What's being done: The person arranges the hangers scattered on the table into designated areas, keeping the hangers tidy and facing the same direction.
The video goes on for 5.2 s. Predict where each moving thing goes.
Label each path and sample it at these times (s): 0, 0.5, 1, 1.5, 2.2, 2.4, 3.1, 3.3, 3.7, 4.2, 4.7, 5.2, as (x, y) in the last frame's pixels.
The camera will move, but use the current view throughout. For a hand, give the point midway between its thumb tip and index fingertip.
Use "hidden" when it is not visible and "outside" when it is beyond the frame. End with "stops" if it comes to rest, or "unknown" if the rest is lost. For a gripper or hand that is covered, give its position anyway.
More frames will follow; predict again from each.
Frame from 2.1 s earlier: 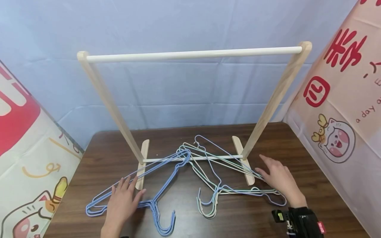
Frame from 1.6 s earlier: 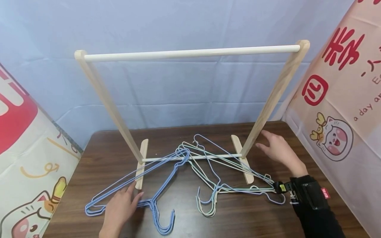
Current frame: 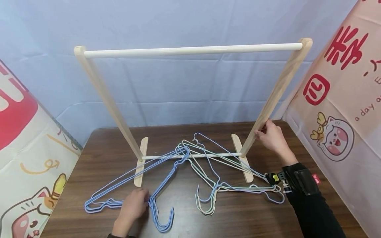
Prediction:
blue wire hanger: (145, 182) (145, 180) (137, 180) (141, 182) (144, 182) (146, 180) (149, 170) (153, 164) (161, 152) (169, 137) (182, 125) (187, 113)
left hand: (151, 203) (149, 200) (146, 187) (144, 184) (147, 183) (148, 181) (153, 168) (156, 161) (165, 148) (172, 133) (186, 117) (195, 103)

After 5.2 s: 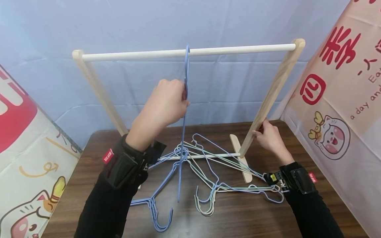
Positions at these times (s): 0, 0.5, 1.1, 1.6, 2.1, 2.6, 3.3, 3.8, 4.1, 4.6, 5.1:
blue wire hanger: (185, 114) (186, 112) (194, 116) stops
left hand: (191, 103) (193, 99) (199, 101) (200, 100) (198, 101) (188, 112) (178, 138) (163, 158) (158, 170) (150, 181) (148, 194)

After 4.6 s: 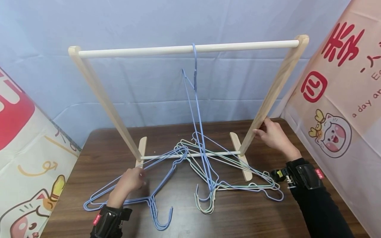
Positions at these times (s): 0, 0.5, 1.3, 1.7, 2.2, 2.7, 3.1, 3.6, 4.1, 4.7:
blue wire hanger: (146, 181) (146, 181) (145, 181) (144, 180) (144, 179) (143, 177) (139, 176) (137, 175) (138, 174) (141, 173)
left hand: (150, 180) (148, 193) (148, 199) (148, 197) (148, 197) (147, 194) (148, 186) (147, 180) (149, 174) (150, 170)

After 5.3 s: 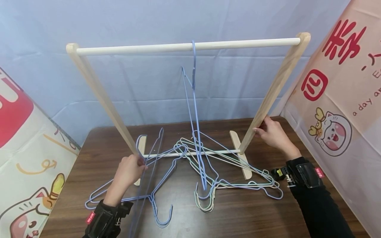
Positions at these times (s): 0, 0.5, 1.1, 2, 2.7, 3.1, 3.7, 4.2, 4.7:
blue wire hanger: (147, 173) (148, 171) (149, 164) (151, 149) (155, 137) (160, 127) (169, 119) (175, 114) (179, 108)
left hand: (150, 166) (152, 163) (152, 155) (154, 140) (158, 128) (162, 118) (173, 109) (178, 103) (179, 98)

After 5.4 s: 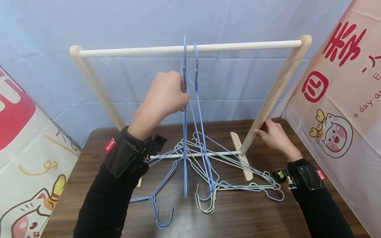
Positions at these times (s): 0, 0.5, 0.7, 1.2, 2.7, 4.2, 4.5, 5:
left hand: (188, 98) (194, 100) (194, 100) (187, 100) (168, 141) (151, 195) (151, 198) (150, 198)

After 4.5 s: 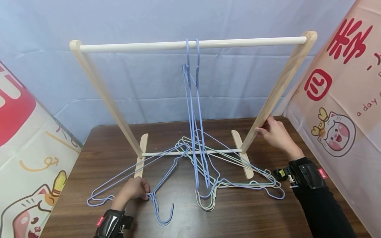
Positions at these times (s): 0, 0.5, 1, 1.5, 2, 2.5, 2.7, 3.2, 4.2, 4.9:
blue wire hanger: (147, 178) (147, 177) (147, 176) (147, 176) (147, 173) (144, 173) (144, 171) (145, 170) (147, 169) (151, 168)
left hand: (151, 196) (150, 196) (150, 195) (150, 194) (150, 189) (152, 184) (153, 182) (151, 177) (151, 169) (154, 163)

